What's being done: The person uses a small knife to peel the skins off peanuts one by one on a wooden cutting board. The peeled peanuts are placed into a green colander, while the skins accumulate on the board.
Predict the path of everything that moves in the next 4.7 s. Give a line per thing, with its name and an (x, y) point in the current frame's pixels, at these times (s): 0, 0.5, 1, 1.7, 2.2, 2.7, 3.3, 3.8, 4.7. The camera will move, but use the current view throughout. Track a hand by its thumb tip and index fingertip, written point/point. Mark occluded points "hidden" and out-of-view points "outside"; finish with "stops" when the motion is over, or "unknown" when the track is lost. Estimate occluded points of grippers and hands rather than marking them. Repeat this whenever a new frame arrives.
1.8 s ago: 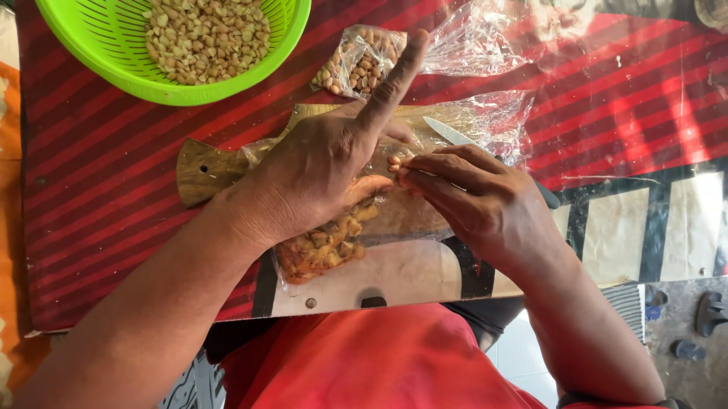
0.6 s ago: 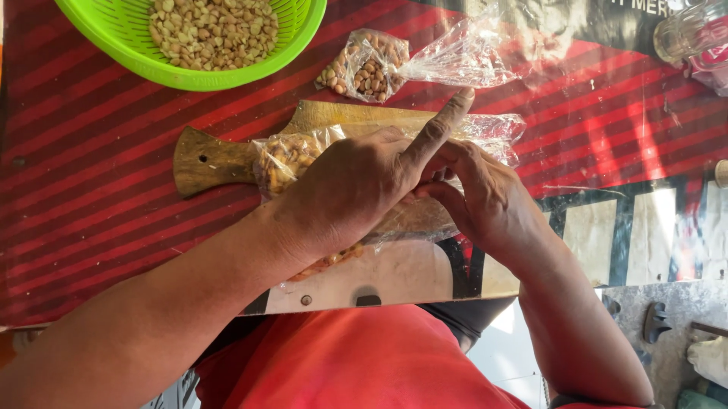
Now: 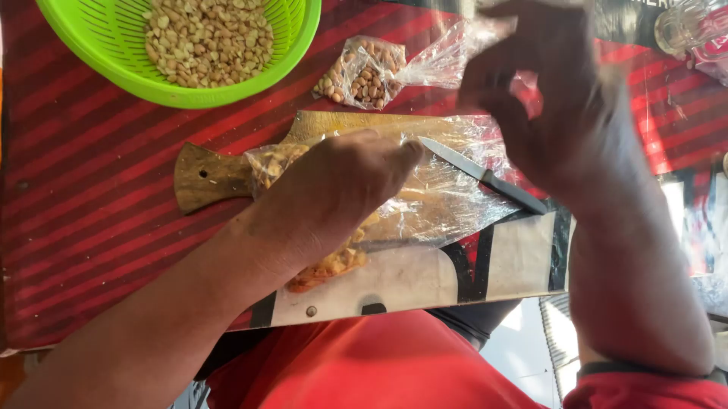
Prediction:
small black-handled knife: (483, 175) (483, 175) (483, 175) (483, 175) (483, 175) (483, 175) (528, 167) (526, 203) (503, 204)
small bunch of peanuts: (347, 99) outside hidden hidden hidden hidden hidden hidden hidden
left hand: (377, 165)/(419, 136) (392, 203)/(404, 197) (379, 183)/(394, 181) (372, 184)/(381, 185) (383, 175)/(420, 156) (397, 180)/(417, 161) (406, 187)/(435, 151) (405, 205)/(414, 170) (403, 195)/(407, 185)
right hand: (466, 86)/(491, 47) outside (440, 155)/(435, 144) (438, 189)/(429, 177) outside (431, 98)/(425, 71) (517, 173)/(523, 149) (515, 194)/(523, 180) (486, 204)/(456, 192)

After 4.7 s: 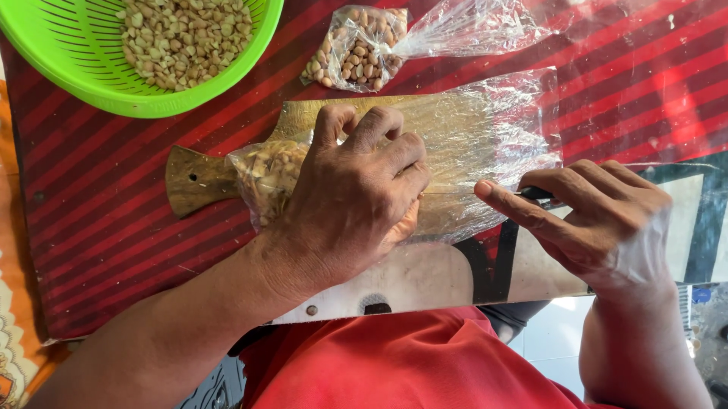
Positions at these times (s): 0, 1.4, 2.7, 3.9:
small black-handled knife: (532, 195) (526, 199) (535, 210) (470, 240)
left hand: (411, 189)/(414, 179) (422, 193)/(422, 178) (430, 204)/(431, 179) (432, 203)/(421, 189)
right hand: (514, 193)/(475, 182) (517, 201)/(473, 178) (540, 212)/(560, 172) (485, 287)/(479, 231)

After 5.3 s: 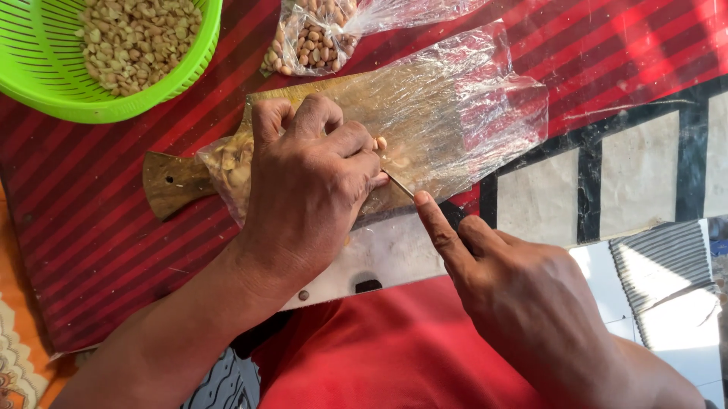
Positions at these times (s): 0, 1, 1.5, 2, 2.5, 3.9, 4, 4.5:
small black-handled knife: (413, 197) (537, 95) (531, 93) (525, 90) hidden (552, 70) (526, 85) (475, 170)
single peanut: hidden (422, 144) (422, 144) (397, 138) hidden hidden hidden hidden
left hand: (388, 173)/(377, 158) (375, 164)/(387, 106) (92, 17)/outside (167, 40)/(127, 32) (348, 146)/(343, 139) (362, 149)/(367, 55) (368, 150)/(369, 57) (375, 147)/(375, 58)
right hand: (480, 260)/(423, 187) (553, 93)/(550, 55) (460, 73)/(455, 56) (434, 147)/(411, 133) (430, 128)/(417, 109) (561, 76)/(555, 43) (543, 88)/(537, 56) (468, 177)/(437, 152)

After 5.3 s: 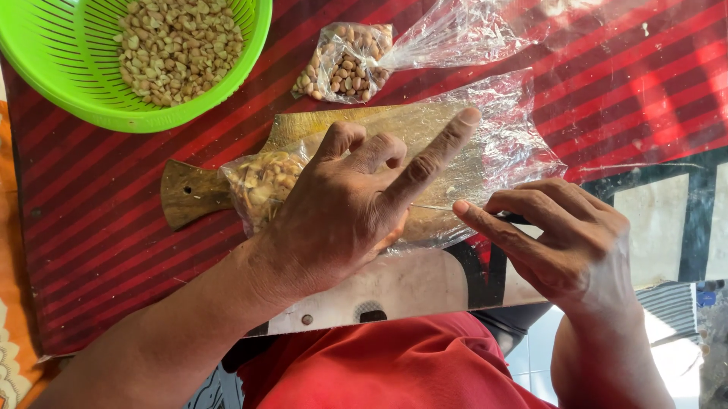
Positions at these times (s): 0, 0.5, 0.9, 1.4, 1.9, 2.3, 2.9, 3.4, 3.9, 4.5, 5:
small black-handled knife: (500, 217) (500, 220) (483, 216) (486, 217) (478, 216) (480, 221) (526, 214) (503, 229) (498, 235) (507, 244) (464, 224)
left hand: (409, 188)/(468, 123) (430, 199)/(482, 130) (423, 196)/(483, 127) (416, 193)/(465, 108) (419, 201)/(473, 121) (422, 203)/(480, 131) (410, 216)/(480, 148) (408, 198)/(452, 105) (414, 193)/(461, 103) (426, 211)/(453, 88) (423, 200)/(448, 89)
right hand: (489, 218)/(458, 203) (489, 230)/(455, 204) (485, 232)/(452, 202) (490, 232)/(455, 201) (484, 230)/(452, 203) (480, 230)/(454, 206) (511, 207)/(481, 200) (522, 234)/(514, 219) (515, 249)/(505, 219) (488, 241)/(507, 193) (450, 224)/(488, 157)

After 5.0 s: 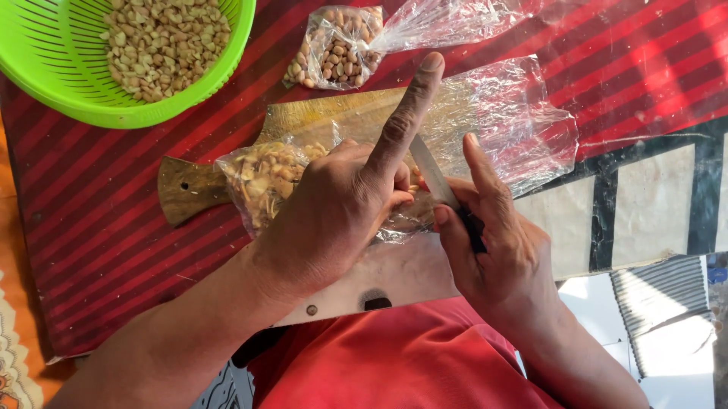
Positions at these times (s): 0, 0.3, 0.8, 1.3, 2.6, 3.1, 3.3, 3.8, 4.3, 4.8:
small black-handled knife: (457, 209) (452, 212) (484, 213) (442, 221) (451, 216) (450, 220) (460, 223) (510, 158) (458, 155) (369, 170)
long clear plastic bag of yellow-brown scraps: (398, 168) (398, 168) (398, 168) (398, 168) (398, 168) (396, 173) (390, 172) (394, 181) (356, 179) (343, 178)
left hand: (414, 187)/(429, 71) (417, 200)/(419, 70) (422, 201)/(421, 74) (422, 189)/(433, 84) (413, 186)/(435, 95) (410, 186)/(454, 104) (413, 195)/(458, 122) (396, 192)/(409, 77) (123, 5)/outside outside
right hand: (443, 210)/(477, 140) (439, 215)/(489, 135) (475, 221)/(499, 165) (466, 262)/(451, 212) (469, 261)/(450, 206) (479, 264)/(443, 209) (486, 265)/(442, 210) (476, 160)/(503, 100) (417, 165)/(425, 103) (375, 200)/(349, 148)

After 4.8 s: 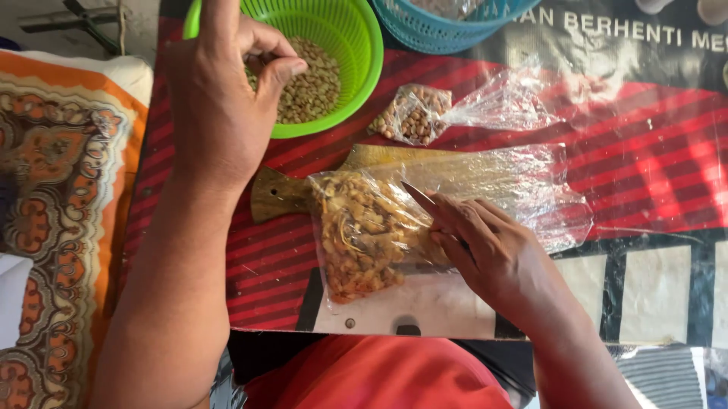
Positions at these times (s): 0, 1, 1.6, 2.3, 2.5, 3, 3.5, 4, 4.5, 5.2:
small black-handled knife: (438, 214) (474, 143) (505, 183) (511, 212) (505, 214) (505, 214) (509, 216) (508, 218) (504, 220) (496, 219)
single peanut: hidden hidden (431, 197) (437, 217) hidden hidden hidden hidden hidden hidden
left hand: (296, 54)/outside (300, 47)/(276, 40) (432, 209)/(417, 185) (433, 219)/(425, 209) (434, 215)/(433, 205) (438, 216)/(427, 213) stops
right hand: (434, 239)/(428, 193) (450, 173)/(447, 126) (504, 203)/(483, 161) (513, 217)/(475, 198) (506, 222)/(473, 204) (504, 229)/(466, 207) (501, 224)/(473, 209) (505, 233)/(470, 210) (501, 229)/(467, 208) (489, 225)/(462, 212)

